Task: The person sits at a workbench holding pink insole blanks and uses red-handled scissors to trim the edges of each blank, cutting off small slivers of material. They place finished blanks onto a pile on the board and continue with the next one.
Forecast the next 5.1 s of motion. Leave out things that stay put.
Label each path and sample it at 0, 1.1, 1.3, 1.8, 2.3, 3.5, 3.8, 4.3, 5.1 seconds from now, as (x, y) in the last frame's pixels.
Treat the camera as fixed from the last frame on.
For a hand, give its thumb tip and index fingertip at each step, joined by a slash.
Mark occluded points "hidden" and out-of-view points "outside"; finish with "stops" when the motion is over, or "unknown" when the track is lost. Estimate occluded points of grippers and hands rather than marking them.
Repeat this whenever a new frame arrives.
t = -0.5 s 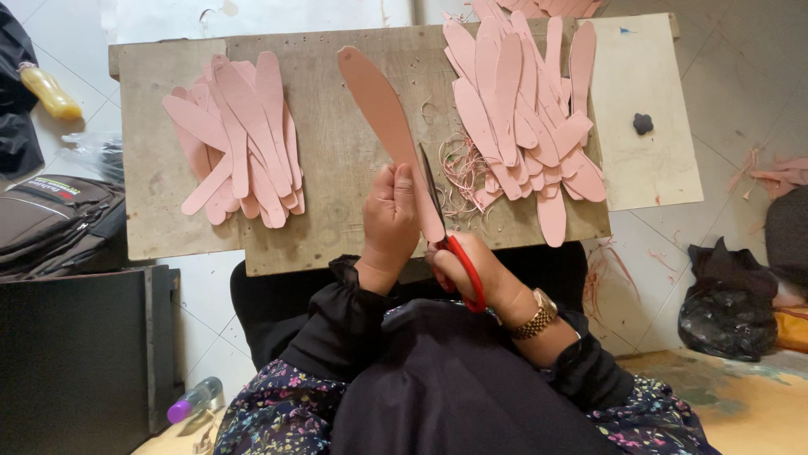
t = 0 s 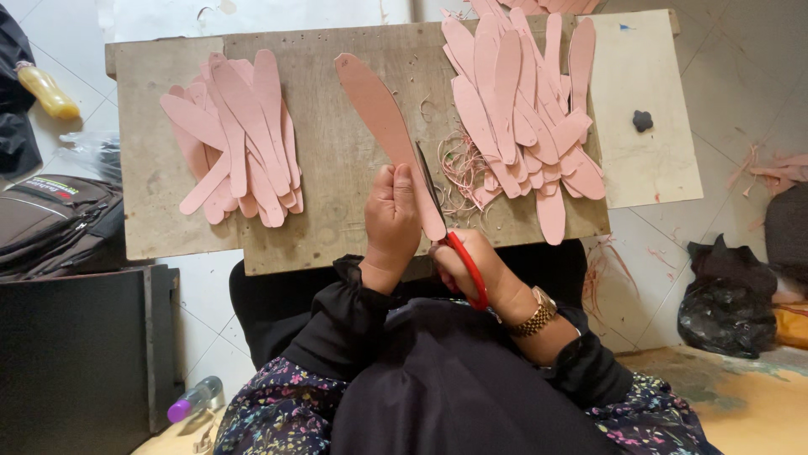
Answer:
pink insole blank: (396, 142) (405, 169) (406, 167) (400, 165) (398, 167) (407, 172) (405, 172) (414, 190) (416, 191)
left hand: (404, 170)/(415, 184) (394, 170)/(408, 183) (397, 170)/(411, 183) (393, 169)/(402, 185) (388, 169)/(397, 185) (396, 173)/(408, 189) (395, 173)/(408, 187) (388, 172)/(398, 183) (388, 170)/(397, 185)
right hand: (434, 249)/(438, 266) (425, 271)/(431, 274) (422, 262)/(432, 269) (424, 248)/(427, 265) (421, 245)/(426, 265) (426, 239)/(438, 263) (425, 239)/(433, 263) (420, 250)/(432, 264) (425, 241)/(435, 260)

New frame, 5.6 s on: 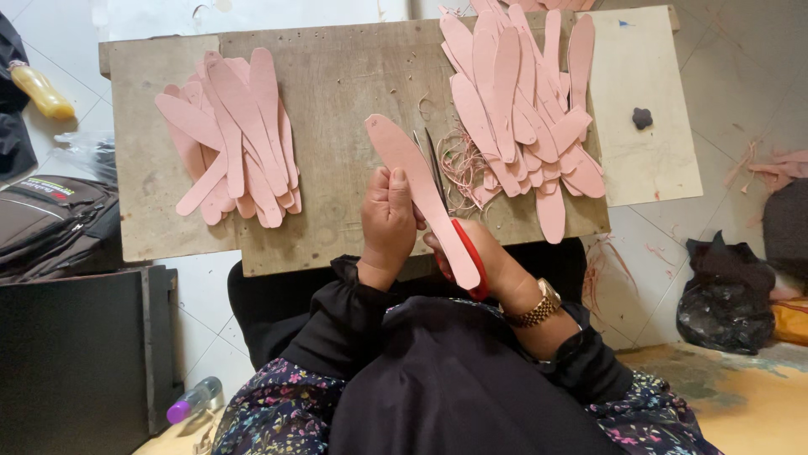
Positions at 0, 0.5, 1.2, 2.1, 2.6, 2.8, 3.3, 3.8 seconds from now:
pink insole blank: (427, 197) (425, 197) (426, 215) (426, 215) (432, 222) stops
left hand: (401, 173)/(411, 187) (397, 174)/(410, 184) (403, 174)/(416, 174) (402, 174)/(416, 175) (413, 179)/(423, 183) stops

